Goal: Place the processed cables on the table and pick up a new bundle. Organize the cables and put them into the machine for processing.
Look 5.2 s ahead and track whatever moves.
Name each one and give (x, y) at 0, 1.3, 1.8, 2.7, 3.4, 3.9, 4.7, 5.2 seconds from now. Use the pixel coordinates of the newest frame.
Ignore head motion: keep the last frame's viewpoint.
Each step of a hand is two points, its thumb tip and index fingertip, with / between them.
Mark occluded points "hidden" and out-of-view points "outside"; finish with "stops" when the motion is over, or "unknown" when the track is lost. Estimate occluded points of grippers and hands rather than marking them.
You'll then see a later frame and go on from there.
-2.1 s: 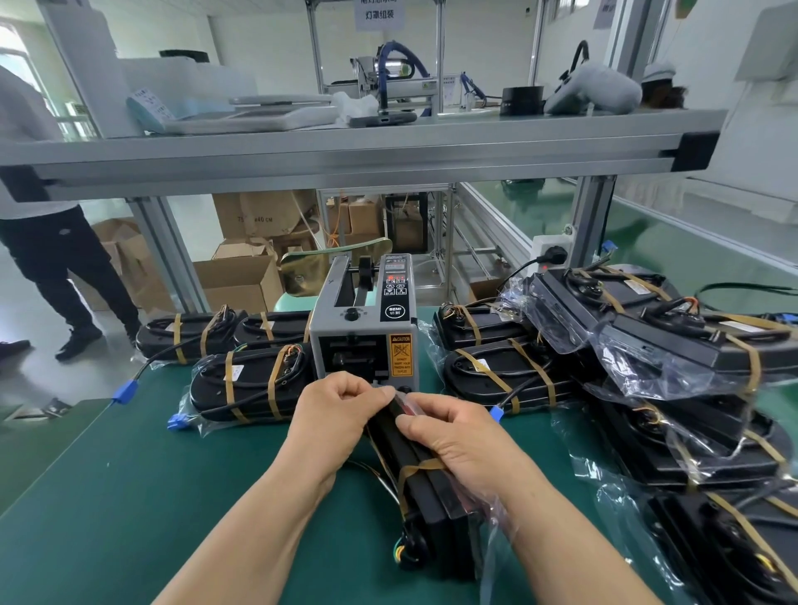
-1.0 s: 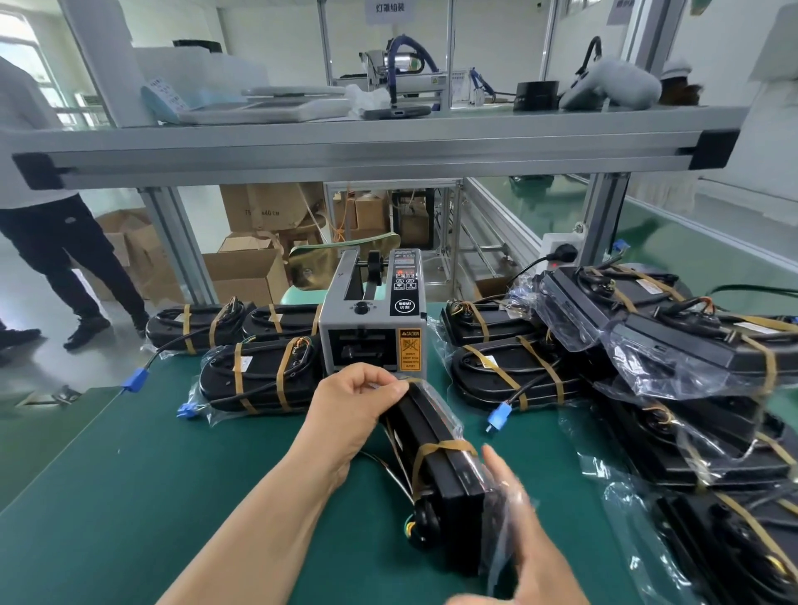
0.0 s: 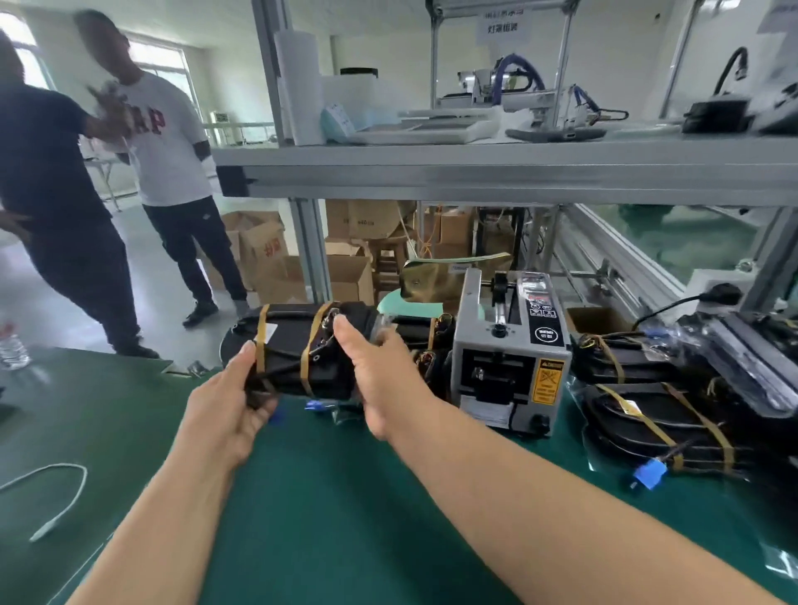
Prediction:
black lamp unit with banded cable and plastic film: (305, 349) (271, 355) (277, 363) (339, 381) stops
black lamp unit with banded cable and plastic film: outside outside outside outside outside outside (728, 584) (703, 596)
left hand: (257, 345)/(265, 356) (247, 350)/(233, 361) (254, 349)/(231, 367) (379, 385)/(363, 367) outside outside (523, 537)/(536, 496) (654, 454)/(652, 452)
right hand: (328, 322)/(343, 328) (313, 365)/(318, 356) (311, 362)/(318, 351) (522, 398)/(507, 373) outside outside (683, 591)/(673, 458) (643, 604)/(626, 465)

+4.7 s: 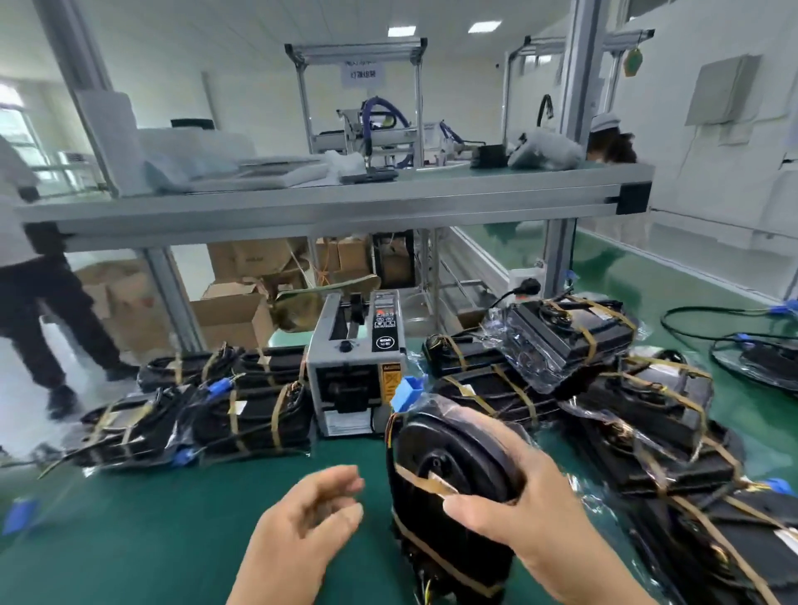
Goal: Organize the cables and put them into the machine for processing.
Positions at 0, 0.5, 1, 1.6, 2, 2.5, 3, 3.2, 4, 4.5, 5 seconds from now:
black lamp unit with banded cable and plastic film: (451, 499) (438, 514) (437, 514) (453, 496) (453, 470) (454, 465) (454, 470) (449, 467) stops
left hand: (361, 521)/(363, 481) (416, 419)/(420, 418) (419, 420)/(421, 417) (361, 386)/(377, 388) (343, 399)/(347, 402) (356, 381)/(354, 389) (353, 381)/(352, 383) (402, 385)/(403, 413) (433, 401)/(432, 419) (433, 411)/(431, 420) (428, 418)/(415, 425)
right hand: (446, 518)/(436, 419) (428, 539)/(417, 434) (431, 540)/(413, 440) (441, 522)/(423, 434) (426, 492)/(443, 409) (428, 492)/(446, 406) (424, 495)/(441, 410) (417, 506)/(436, 413) (421, 506)/(433, 413) (421, 504)/(436, 406) (413, 510)/(427, 412)

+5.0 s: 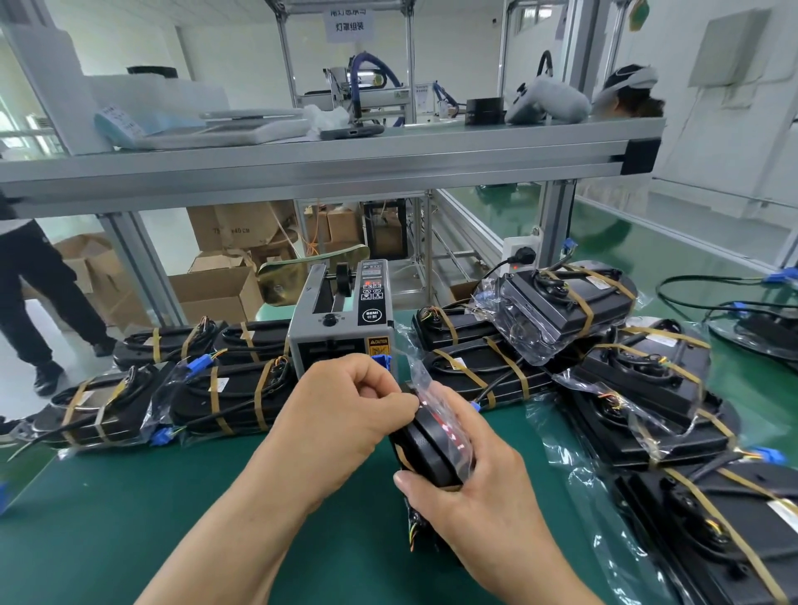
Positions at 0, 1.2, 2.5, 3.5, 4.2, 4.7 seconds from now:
black lamp unit with banded cable and plastic film: (433, 452) (428, 430) (421, 465) (431, 473) stops
left hand: (415, 396)/(401, 404) (439, 404)/(399, 365) (395, 522)/(399, 529) (333, 360)/(326, 364) (445, 452)/(435, 469) (447, 460)/(431, 473)
right hand: (399, 492)/(414, 390) (390, 463)/(420, 369) (462, 485)/(444, 444) (471, 484)/(448, 445) (466, 485)/(446, 441) (466, 482)/(445, 439)

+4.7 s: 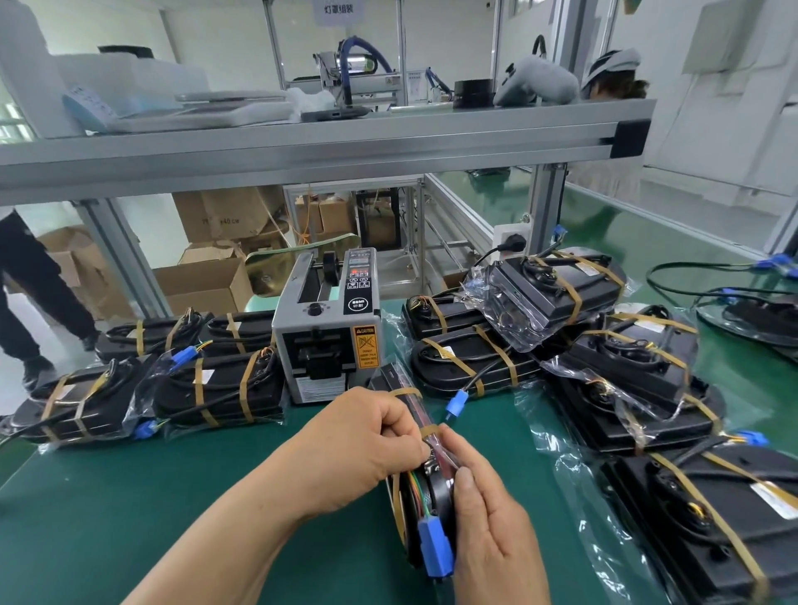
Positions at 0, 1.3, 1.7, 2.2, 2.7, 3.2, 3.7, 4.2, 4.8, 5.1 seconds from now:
left hand: (432, 448)/(415, 462) (447, 445)/(408, 435) (444, 490)/(409, 436) (428, 461)/(409, 445) (430, 480)/(410, 436) (350, 367)/(356, 387) (322, 346)/(323, 355) (352, 349)/(345, 362) (391, 369)/(378, 380) (390, 369)/(377, 379)
right hand: (451, 470)/(429, 427) (453, 470)/(432, 426) (449, 474)/(427, 431) (452, 470)/(431, 430) (389, 378)/(400, 373) (394, 353)/(402, 375) (397, 353)/(404, 378) stops

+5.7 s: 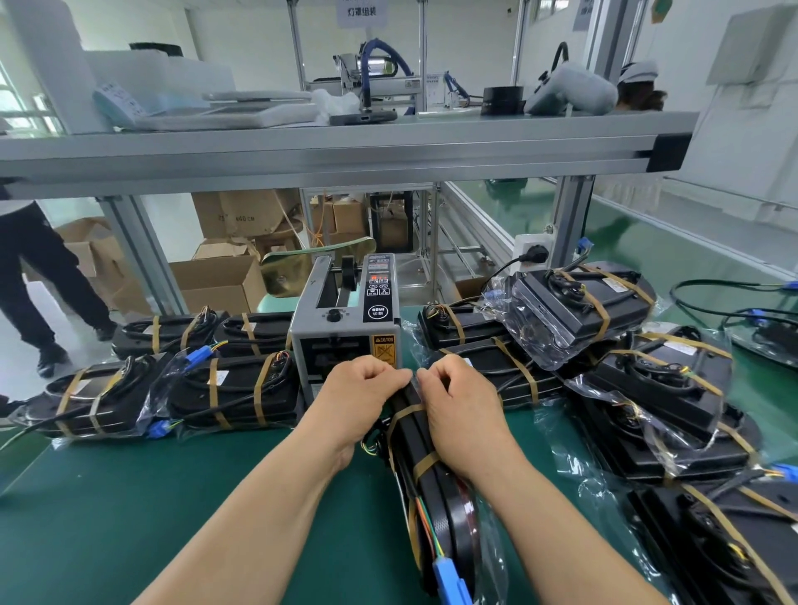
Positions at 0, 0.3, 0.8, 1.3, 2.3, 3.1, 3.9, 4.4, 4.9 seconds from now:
black lamp unit with banded cable and plastic film: (431, 480) (431, 479) (435, 481) (428, 488) (393, 479) (437, 446) (438, 456) (429, 480) (431, 478)
left hand: (410, 368)/(402, 384) (416, 383)/(402, 386) (397, 387)/(406, 384) (407, 380)/(425, 393) (407, 387)/(414, 389) (335, 362)/(339, 373) (354, 388)/(353, 402) (415, 416)/(406, 432) (426, 418)/(411, 436)
right hand: (422, 363)/(424, 388) (422, 364)/(424, 387) (380, 381)/(419, 385) (386, 450)/(380, 418) (375, 542)/(366, 412) (404, 522)/(438, 394) (412, 499)/(424, 429) (494, 440)/(427, 406) (497, 441)/(427, 403)

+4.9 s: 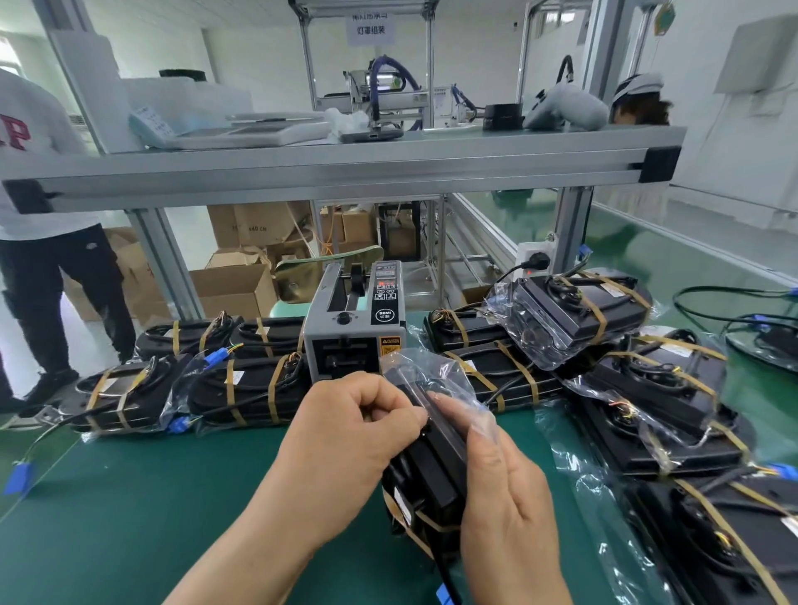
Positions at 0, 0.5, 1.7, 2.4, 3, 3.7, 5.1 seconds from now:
black lamp unit with banded cable and plastic film: (430, 459) (426, 461) (429, 428) (408, 496) (392, 484) (404, 478) (417, 520)
left hand: (427, 407)/(413, 424) (416, 414)/(400, 393) (422, 388)/(409, 365) (434, 560)/(417, 564) (424, 565)/(382, 567) (342, 360)/(345, 368) (434, 485)/(422, 500)
right hand: (488, 423)/(427, 392) (479, 423)/(421, 392) (489, 415)/(447, 372) (420, 559)/(434, 465) (434, 514)/(410, 474) (448, 507)/(431, 466) (443, 489)/(419, 511)

